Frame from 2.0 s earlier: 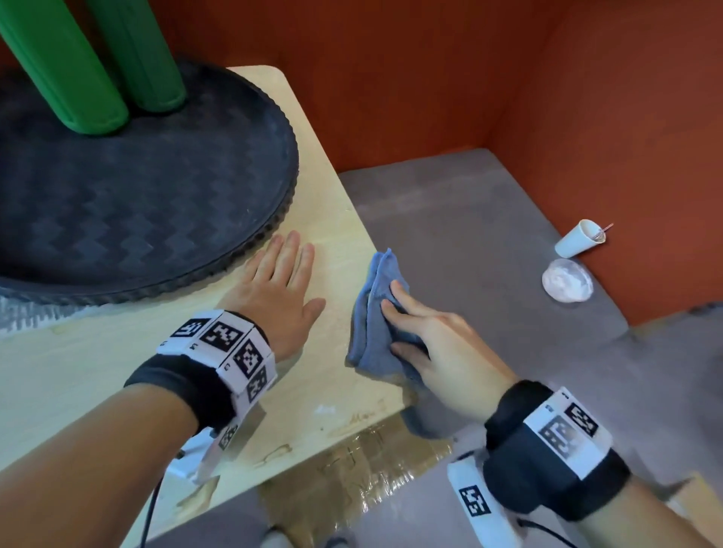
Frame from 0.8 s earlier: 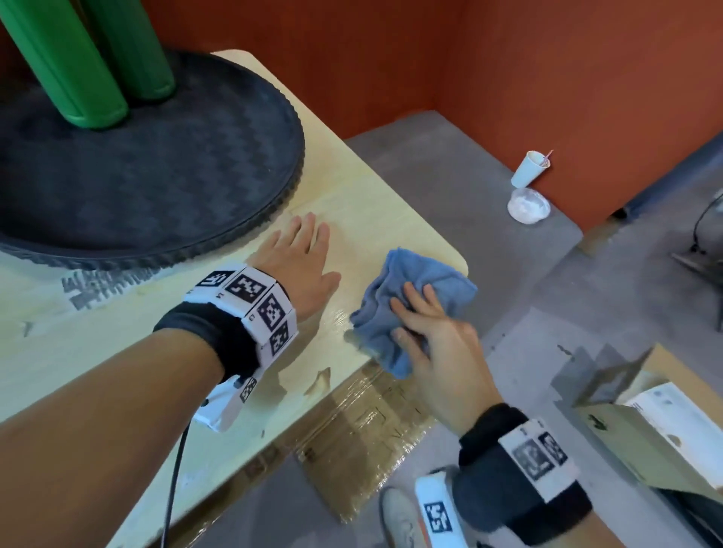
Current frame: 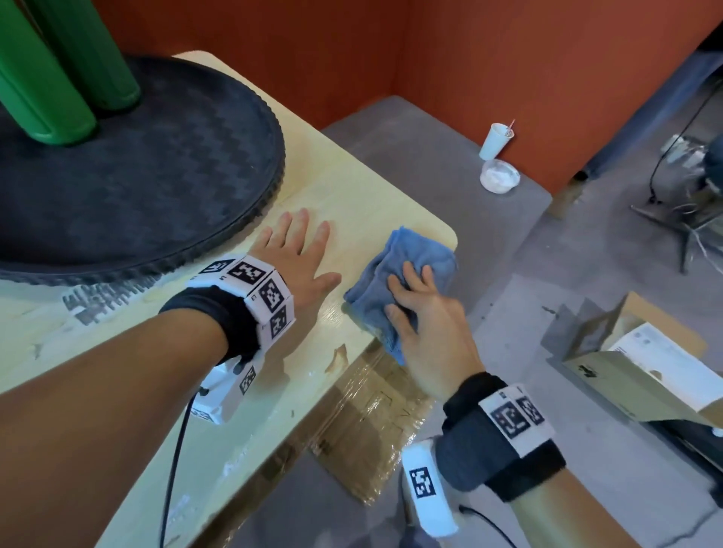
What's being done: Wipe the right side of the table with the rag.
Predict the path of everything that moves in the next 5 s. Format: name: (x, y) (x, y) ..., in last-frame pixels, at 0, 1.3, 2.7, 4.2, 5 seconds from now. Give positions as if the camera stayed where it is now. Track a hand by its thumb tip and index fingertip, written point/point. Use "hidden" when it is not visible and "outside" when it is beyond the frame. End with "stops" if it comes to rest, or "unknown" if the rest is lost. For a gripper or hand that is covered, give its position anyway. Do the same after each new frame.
blue rag: (400, 285) (389, 286) (351, 323) (285, 401) (269, 417)
left hand: (337, 271)/(326, 221) (330, 270)/(322, 220) (302, 286)/(297, 234) (251, 317)/(268, 277) (173, 424)/(206, 354)
right hand: (390, 304)/(384, 272) (379, 303)/(374, 277) (335, 348)/(333, 322) (267, 425)/(264, 382) (243, 454)/(247, 405)

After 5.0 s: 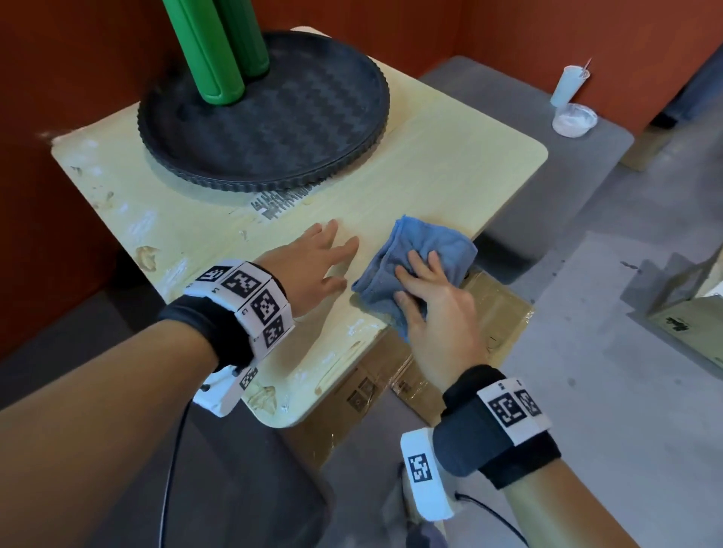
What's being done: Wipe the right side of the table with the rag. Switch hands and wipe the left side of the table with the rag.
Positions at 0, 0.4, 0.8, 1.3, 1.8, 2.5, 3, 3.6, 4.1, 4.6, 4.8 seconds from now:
blue rag: (413, 269) (406, 280) (404, 280) (403, 282) (381, 295) (335, 339) (307, 381) (270, 398) (267, 386) (261, 361) (260, 358)
left hand: (344, 276)/(358, 234) (313, 282)/(332, 247) (289, 311)/(313, 279) (291, 300)/(316, 280) (265, 293)/(314, 277) (243, 294)/(311, 276) (238, 293)/(310, 284) (248, 297)/(301, 294) (244, 296)/(291, 292) (256, 299)/(301, 277) (248, 298)/(293, 275)
right hand: (398, 292)/(394, 264) (392, 300)/(386, 273) (393, 300)/(389, 274) (392, 301)/(387, 276) (368, 318)/(365, 290) (322, 360)/(317, 324) (300, 390)/(299, 351) (240, 415)/(252, 369) (258, 439)/(251, 369) (215, 399)/(203, 323) (227, 398)/(212, 319)

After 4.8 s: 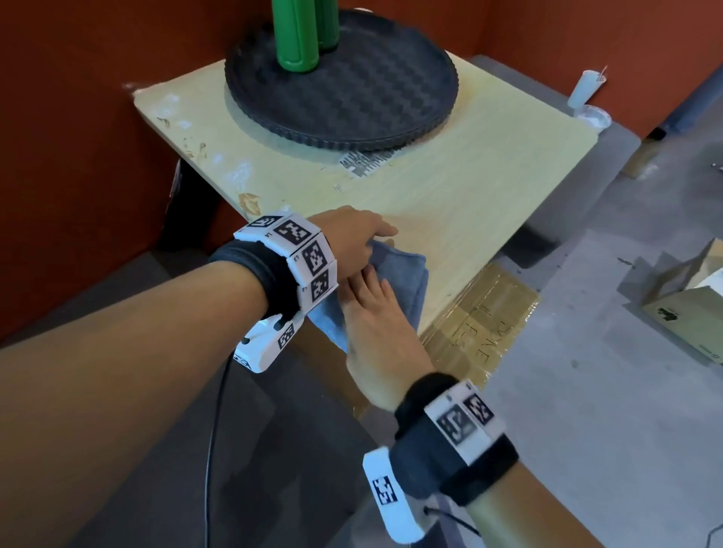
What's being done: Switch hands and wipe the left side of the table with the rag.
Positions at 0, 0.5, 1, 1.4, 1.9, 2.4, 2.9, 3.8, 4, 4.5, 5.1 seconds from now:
blue rag: (378, 289) (358, 281) (351, 275) (345, 263) (354, 276) (329, 254) (309, 235) (283, 209) (269, 196) (256, 185) (239, 171)
left hand: (362, 238)/(394, 223) (364, 288)/(347, 234) (372, 292)/(369, 242) (353, 281)/(356, 237) (386, 303)/(365, 258) (363, 274)/(337, 243) (339, 260)/(316, 225) (311, 224)/(289, 203) (299, 218)/(276, 187) (285, 204)/(261, 184) (271, 190)/(244, 161)
right hand: (346, 325)/(336, 253) (406, 259)/(393, 224) (401, 246)/(403, 216) (406, 246)/(404, 213) (415, 235)/(410, 210) (426, 228)/(419, 201) (437, 221)/(423, 193) (394, 214)/(381, 180) (390, 208)/(375, 173) (357, 220)/(346, 189) (316, 199)/(299, 162)

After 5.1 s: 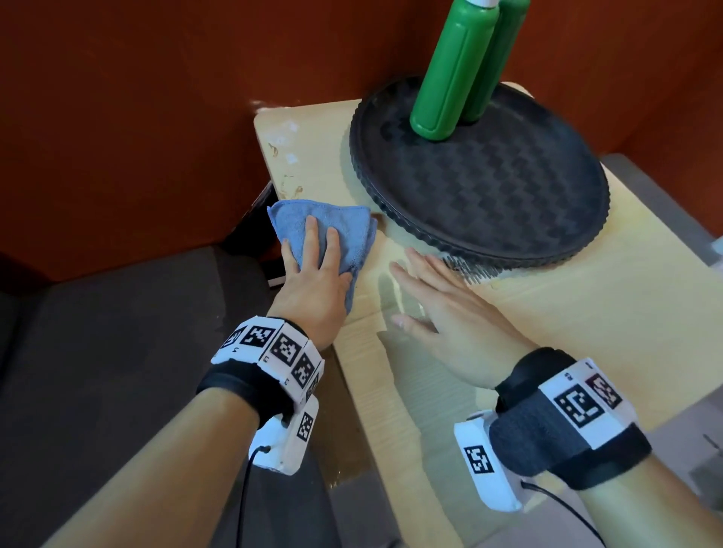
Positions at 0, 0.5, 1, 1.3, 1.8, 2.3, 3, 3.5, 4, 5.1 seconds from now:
blue rag: (323, 237) (319, 225) (310, 205) (303, 188) (294, 173) (310, 221) (324, 250) (318, 231) (320, 245) (325, 255)
left hand: (348, 270)/(333, 226) (342, 257)/(328, 215) (330, 236)/(317, 198) (322, 222)/(308, 182) (312, 207)/(301, 172) (315, 275)/(319, 225) (335, 296)/(334, 241) (337, 270)/(327, 225) (335, 286)/(329, 238) (336, 291)/(333, 250)
right hand: (393, 313)/(391, 257) (371, 295)/(381, 230) (370, 297)/(377, 232) (363, 279)/(372, 227) (350, 238)/(353, 201) (374, 225)/(353, 211) (381, 227)/(364, 215) (377, 224)/(367, 211) (379, 224)/(355, 200) (393, 253)/(369, 238)

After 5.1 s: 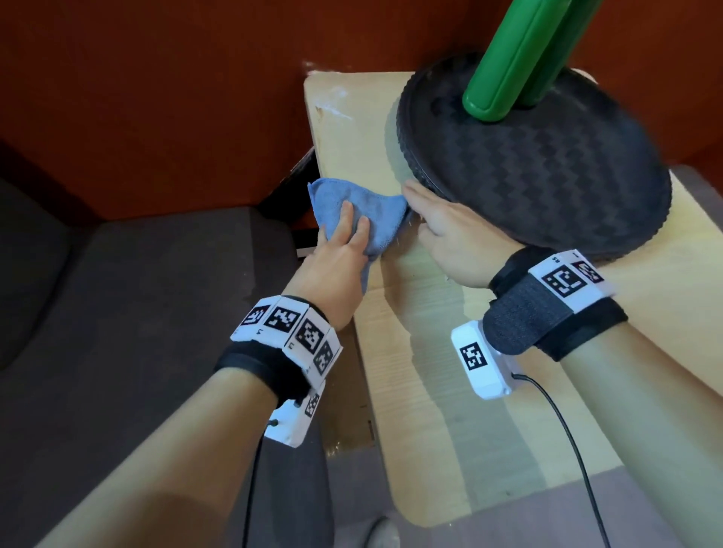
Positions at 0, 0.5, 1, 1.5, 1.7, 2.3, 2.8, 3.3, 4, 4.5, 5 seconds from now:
blue rag: (356, 219) (357, 221) (331, 180) (360, 236) (353, 200) (342, 174) (334, 130) (328, 113) (342, 177) (336, 154) (334, 145)
left hand: (362, 256)/(365, 216) (356, 244)/(362, 220) (320, 183)/(340, 179) (353, 257)/(360, 214) (346, 224)/(354, 190) (338, 190)/(349, 161) (319, 144)/(332, 115) (318, 146)/(337, 115) (325, 200)/(353, 175) (321, 171)/(344, 146) (326, 171)/(343, 140)
right hand: (425, 225)/(402, 207) (447, 232)/(429, 211) (453, 225)/(438, 180) (456, 207)/(439, 162) (444, 212)/(427, 167) (384, 183)/(380, 145) (385, 134)/(384, 95) (370, 121)/(368, 83) (386, 115)/(382, 74) (369, 128)/(366, 93) (375, 150)/(372, 116)

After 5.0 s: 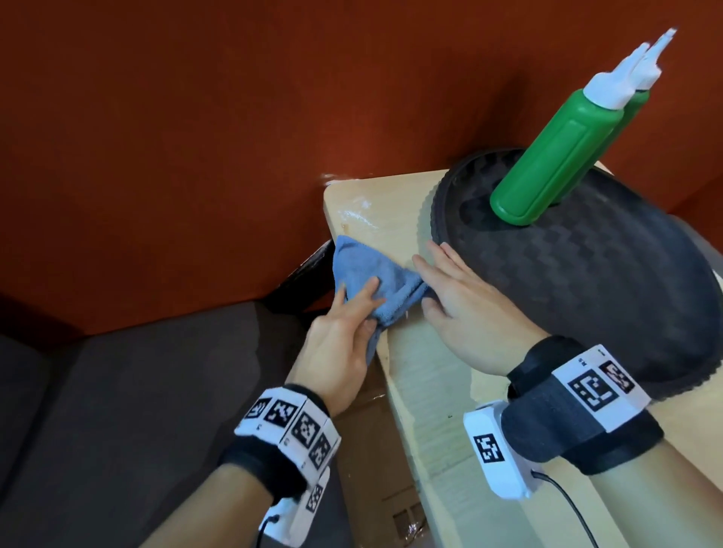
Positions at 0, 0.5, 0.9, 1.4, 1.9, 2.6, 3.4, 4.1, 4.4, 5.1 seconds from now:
blue rag: (374, 285) (372, 271) (373, 265) (384, 301) (388, 313) (379, 288) (389, 314) (396, 316) (407, 352) (418, 382)
left hand: (368, 315)/(383, 278) (365, 294)/(374, 260) (367, 285)/(381, 254) (381, 336)/(401, 304) (388, 356)/(403, 320) (385, 329)/(399, 297) (393, 346)/(406, 318) (393, 345)/(407, 318) (400, 385)/(418, 353) (418, 426)/(432, 385)
right hand: (425, 293)/(412, 249) (467, 297)/(457, 241) (460, 293)/(461, 262) (455, 295)/(461, 269) (455, 296)/(462, 268) (453, 297)/(461, 269) (458, 304)/(462, 276) (463, 314)/(464, 270) stops

